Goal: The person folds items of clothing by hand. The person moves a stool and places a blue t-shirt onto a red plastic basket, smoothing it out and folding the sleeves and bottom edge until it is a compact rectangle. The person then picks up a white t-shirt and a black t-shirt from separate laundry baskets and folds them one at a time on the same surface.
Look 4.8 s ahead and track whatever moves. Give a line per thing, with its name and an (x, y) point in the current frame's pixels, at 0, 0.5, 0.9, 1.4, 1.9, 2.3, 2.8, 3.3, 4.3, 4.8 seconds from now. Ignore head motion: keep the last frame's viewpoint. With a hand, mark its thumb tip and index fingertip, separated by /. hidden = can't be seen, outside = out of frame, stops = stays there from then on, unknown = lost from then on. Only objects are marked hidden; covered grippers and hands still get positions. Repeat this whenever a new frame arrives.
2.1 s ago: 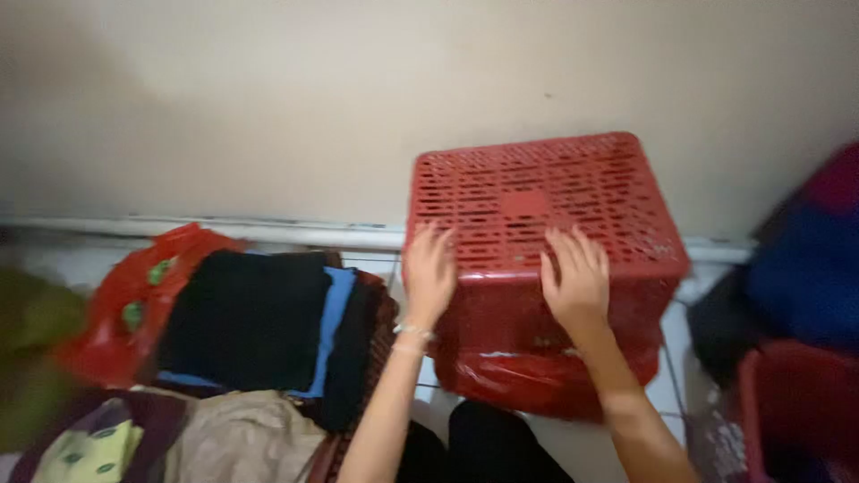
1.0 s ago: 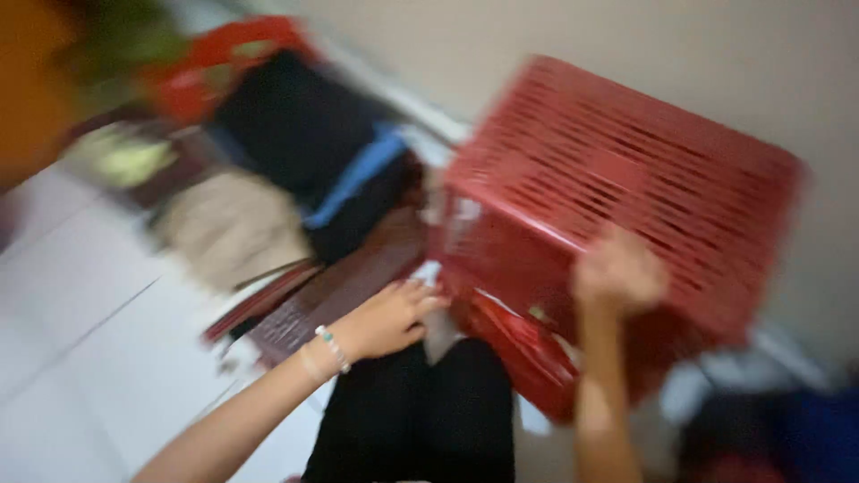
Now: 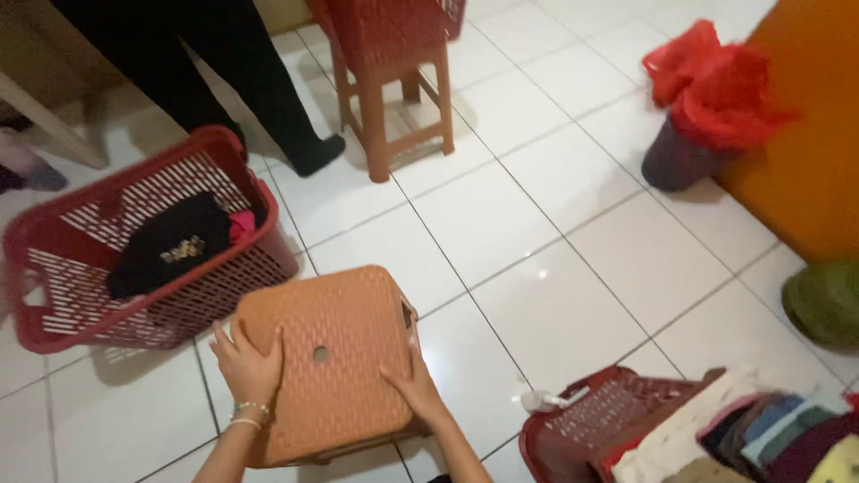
orange plastic stool: (326, 360) (348, 381) (421, 409) outside outside outside outside outside outside outside
left hand: (278, 325)/(237, 315) (270, 337)/(278, 333) (373, 295)/(366, 282) outside/(530, 452) outside outside outside outside outside outside
right hand: (379, 366)/(406, 338) (407, 416)/(429, 386) outside/(460, 467) outside outside outside outside outside outside outside

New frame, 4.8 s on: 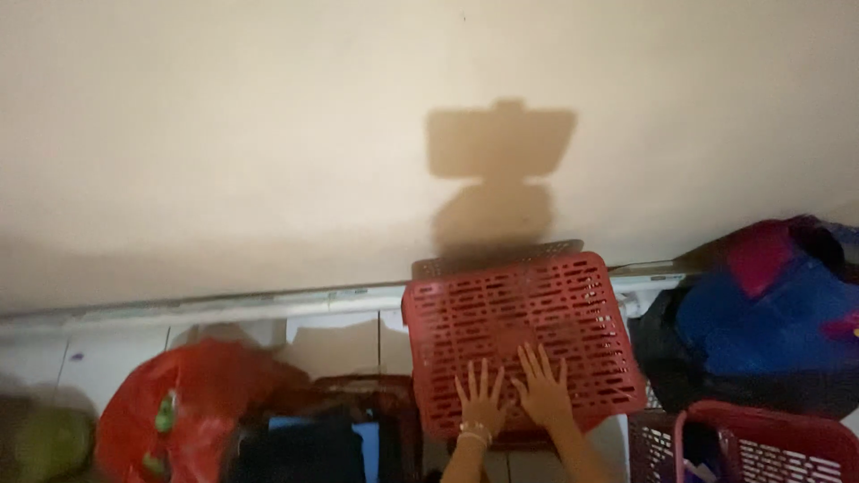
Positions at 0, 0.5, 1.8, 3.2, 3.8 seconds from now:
red laundry basket with clothes: (758, 447) (758, 447) outside outside outside
royal blue tote bag: outside outside outside (766, 474) outside
left hand: (513, 401)/(500, 367) (505, 397)/(491, 365) (489, 351)/(468, 319) outside/(719, 469) outside
right hand: (513, 380)/(521, 348) (506, 372)/(515, 342) outside outside outside/(644, 472)

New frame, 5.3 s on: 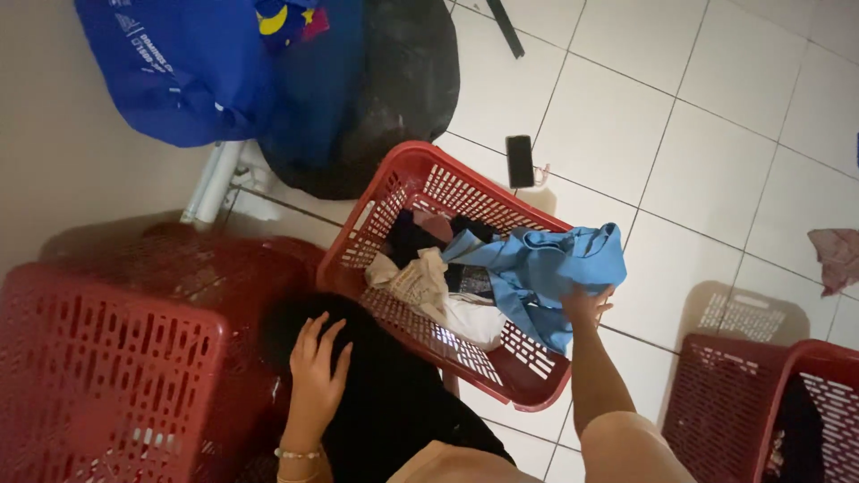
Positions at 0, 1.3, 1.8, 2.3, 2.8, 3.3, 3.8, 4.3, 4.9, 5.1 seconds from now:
light blue t-shirt: (553, 272) outside outside outside outside outside outside outside outside outside
left hand: (348, 346)/(340, 321) outside outside outside outside outside outside outside outside outside
right hand: (560, 292)/(573, 276) outside outside outside (204, 462)/(221, 469) outside outside outside outside outside

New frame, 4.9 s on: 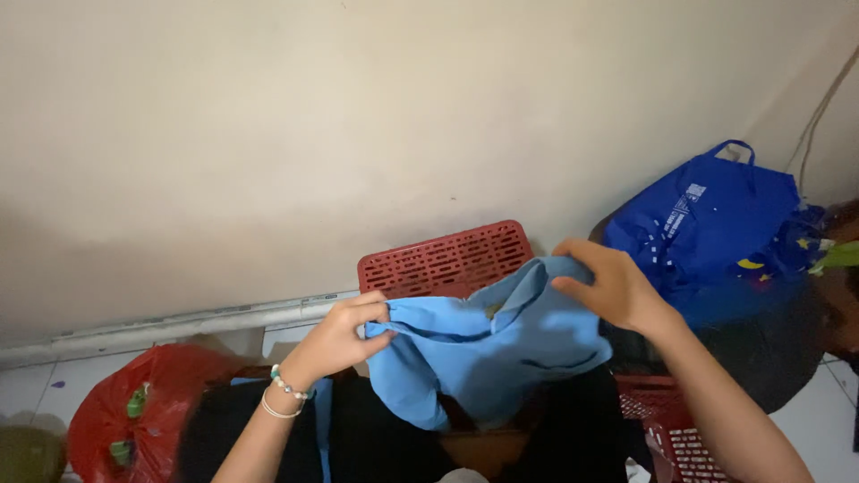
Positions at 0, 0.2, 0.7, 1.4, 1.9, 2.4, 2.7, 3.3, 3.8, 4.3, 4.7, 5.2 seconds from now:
light blue t-shirt: (483, 346) (464, 361) (452, 372) (452, 360) (455, 374) (441, 396) (452, 358) (508, 224) (439, 292) (447, 294) (451, 290) (445, 297)
left hand: (395, 337)/(381, 327) (411, 347)/(404, 335) (424, 356)/(419, 342) (385, 339)/(387, 325) (401, 392)/(397, 347) (397, 448)/(395, 399) (377, 408)/(357, 366) (378, 313)/(385, 302) (359, 366)/(357, 371) (336, 374)/(337, 367) (394, 398)/(398, 395) (343, 398)/(357, 393)
right hand: (552, 280)/(556, 255) (510, 302)/(521, 270) (490, 360)/(490, 355) (522, 359)/(530, 331) (519, 355)/(542, 297) (460, 404)/(445, 393) (585, 307)/(571, 302) (421, 96)/(426, 71) (559, 306)/(571, 300) (588, 290)/(584, 295) (570, 320)/(569, 324) (579, 323)/(576, 321)

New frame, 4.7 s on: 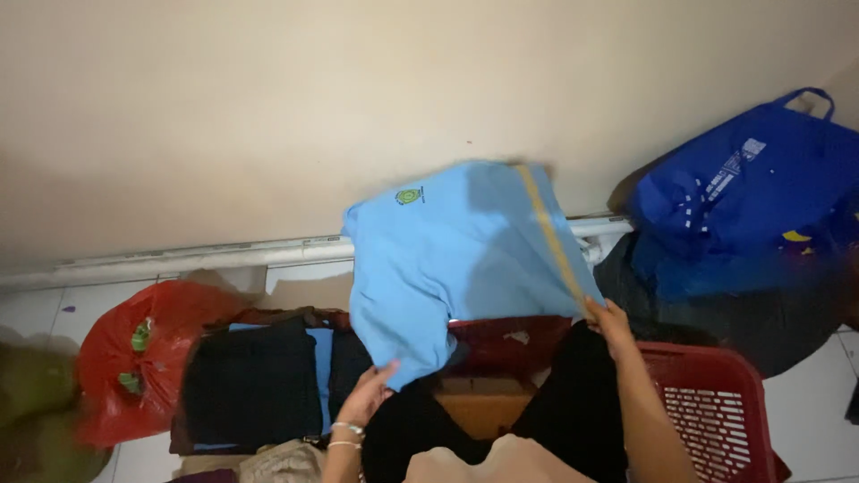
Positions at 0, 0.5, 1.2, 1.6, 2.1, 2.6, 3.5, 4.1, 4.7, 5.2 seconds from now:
light blue t-shirt: (459, 255) (453, 265) (460, 276) (464, 282) (466, 284) (468, 285) (467, 298) (466, 302) (465, 303) (472, 292)
left hand: (394, 364)/(399, 359) (341, 367)/(356, 360) (331, 394)/(357, 376) (349, 409)/(358, 406) (348, 400)/(338, 402) (332, 358)/(332, 367) (345, 377)/(345, 382) (339, 441)/(339, 441) (342, 256)/(340, 256) (364, 240)/(348, 248)
right hand: (584, 295)/(583, 297) (595, 299)/(591, 296) (635, 326)/(631, 322) (640, 327)/(639, 330) (619, 336)/(616, 345) (634, 330)/(630, 333) (638, 353)/(637, 347) (643, 360)/(636, 368) (557, 212)/(561, 211) (577, 180)/(585, 180)

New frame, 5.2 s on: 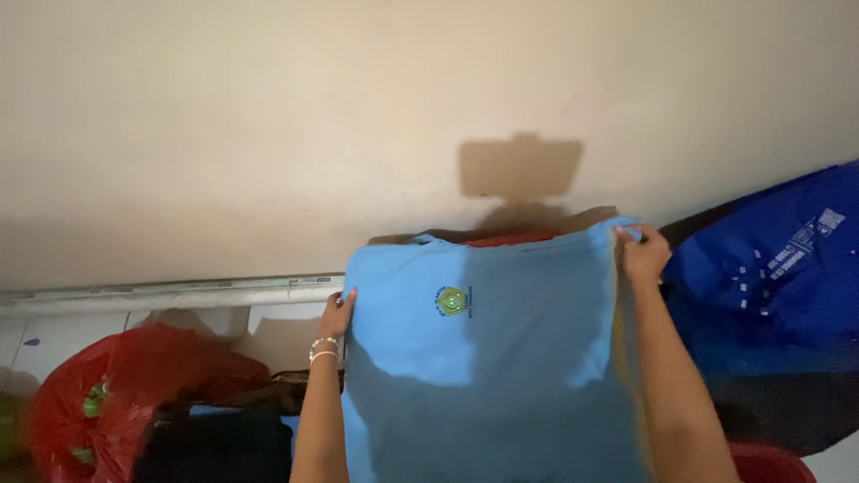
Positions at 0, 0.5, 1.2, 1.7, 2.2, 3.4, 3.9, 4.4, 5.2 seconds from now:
light blue t-shirt: (483, 360) (473, 360) (477, 357) (477, 347) (484, 364) (476, 318) (471, 320) (466, 315) (476, 317)
left hand: (357, 287)/(339, 290) (339, 312)/(336, 322) (331, 478)/outside outside (311, 452)/(324, 428) (345, 384)/(337, 381) (413, 369)/(406, 338) (345, 360)/(341, 357) (347, 378)/(344, 385)
right hand: (618, 230)/(628, 230) (589, 293)/(593, 299) (639, 380)/(636, 397) (675, 451)/(666, 441) (715, 405)/(705, 396) (656, 351)/(668, 349) (565, 330)/(572, 327) (609, 325)/(610, 319) (639, 357)/(640, 355)

